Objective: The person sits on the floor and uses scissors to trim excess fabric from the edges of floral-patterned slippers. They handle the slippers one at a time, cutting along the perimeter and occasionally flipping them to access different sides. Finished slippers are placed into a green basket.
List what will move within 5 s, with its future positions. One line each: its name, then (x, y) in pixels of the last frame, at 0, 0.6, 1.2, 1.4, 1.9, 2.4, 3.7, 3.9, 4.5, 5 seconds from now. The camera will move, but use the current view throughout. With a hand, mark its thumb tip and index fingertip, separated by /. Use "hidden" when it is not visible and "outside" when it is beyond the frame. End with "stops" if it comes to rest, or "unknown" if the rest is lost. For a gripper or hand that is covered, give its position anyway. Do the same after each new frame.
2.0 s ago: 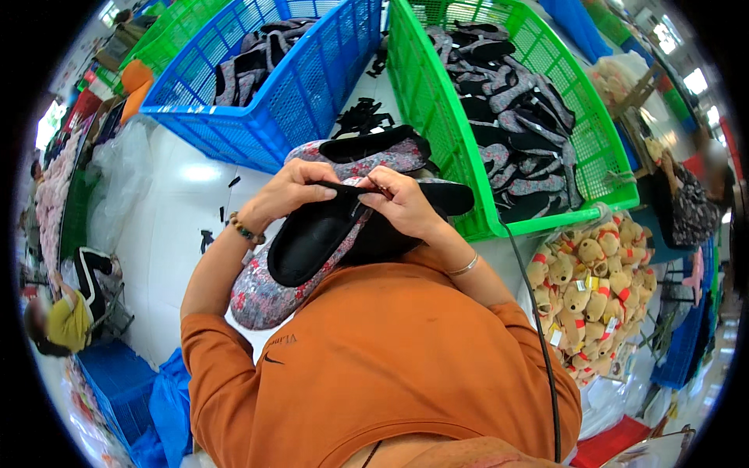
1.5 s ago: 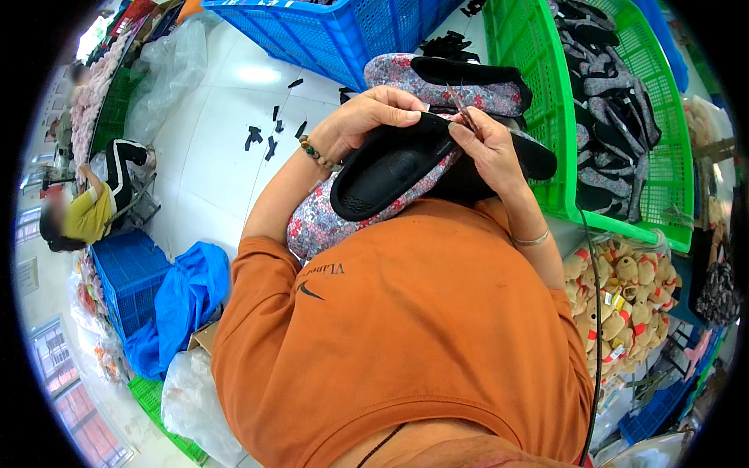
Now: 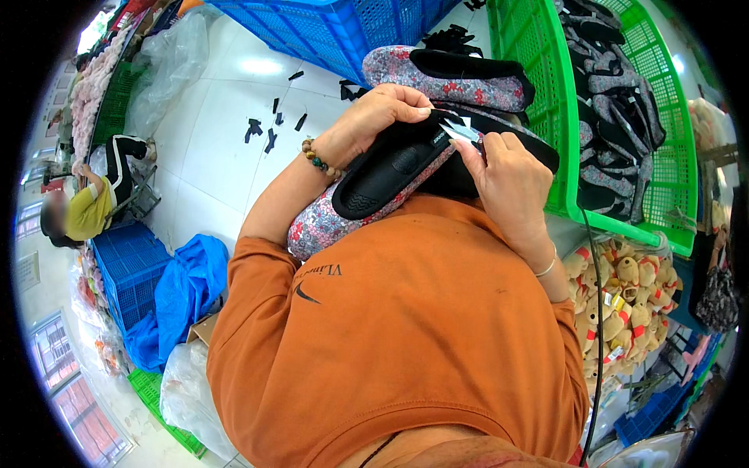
floral slipper with black lining: (374, 190) (373, 189) (371, 185) (371, 184) (374, 178) (372, 184) (363, 173) (367, 168) (373, 172) (376, 175)
small metal scissors: (465, 132) (456, 123) (454, 121) (451, 119) (474, 103) (473, 108) (423, 100) (480, 68) (429, 102) (449, 109)
left hand: (428, 114)/(432, 116) (425, 108)/(427, 112) (422, 109)/(426, 113) (422, 108)/(426, 112) (420, 107)/(425, 111) (426, 117)/(430, 114) (397, 92)/(403, 91) (393, 92)/(401, 91) (399, 97)/(413, 95) (404, 112)/(407, 105)
right hand: (459, 146)/(489, 157) (449, 137)/(481, 150) (447, 132)/(478, 147) (444, 130)/(475, 143) (464, 111)/(493, 129) (476, 98)/(488, 111) (416, 104)/(424, 97) (453, 81)/(459, 86) (425, 119)/(456, 111) (446, 118)/(471, 119)

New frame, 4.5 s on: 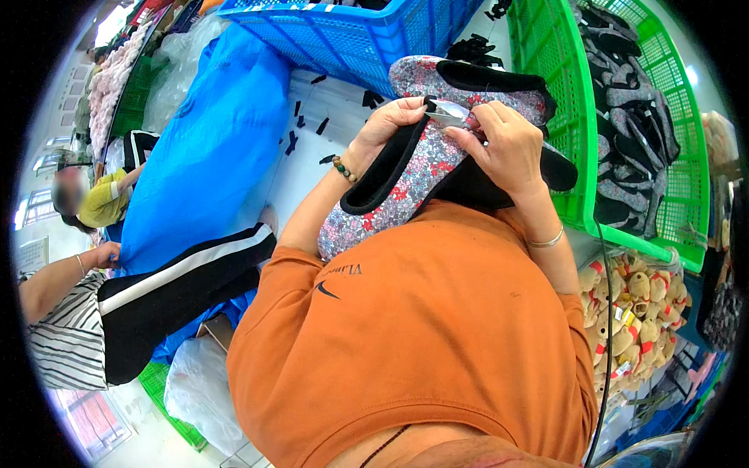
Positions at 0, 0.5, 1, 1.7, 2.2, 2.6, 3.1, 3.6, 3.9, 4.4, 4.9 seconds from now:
floral slipper with black lining: (396, 181) (399, 184) (398, 187) (399, 191) (407, 191) (407, 194) (408, 191) (395, 169) (406, 134) (443, 114) (422, 113)
small metal scissors: (454, 115) (472, 122) (459, 125) (471, 121) (505, 92) (475, 109) (487, 113) (524, 106) (444, 135) (485, 121) (471, 116)
left hand: (423, 108)/(438, 106) (429, 123)/(432, 117) (423, 117)/(432, 113) (436, 139)/(442, 126) (432, 142)/(446, 134) (433, 147)/(449, 139) (430, 146)/(447, 142) (416, 117)/(418, 105) (406, 61)/(402, 53) (421, 139)/(418, 98) (387, 108)/(405, 116)
right hand: (449, 131)/(480, 125) (470, 131)/(494, 132) (457, 140)/(486, 135) (471, 136)/(489, 136) (483, 105)/(488, 108) (466, 120)/(478, 116) (472, 119)/(480, 111) (501, 107)/(504, 110) (426, 152)/(430, 131) (453, 143)/(456, 125) (450, 129)/(451, 130)

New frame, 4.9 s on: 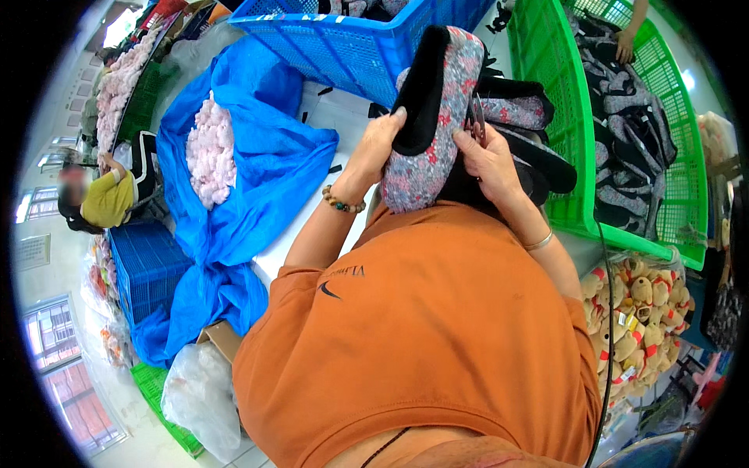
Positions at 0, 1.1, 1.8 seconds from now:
floral slipper with black lining: (431, 117) outside hidden
small metal scissors: (476, 119) (477, 127) (546, 117)
left hand: (398, 111)/(415, 120) outside (493, 114)/(489, 92)
right hand: (457, 131)/(458, 133) (457, 136)/(458, 145) (522, 118)/(517, 117)

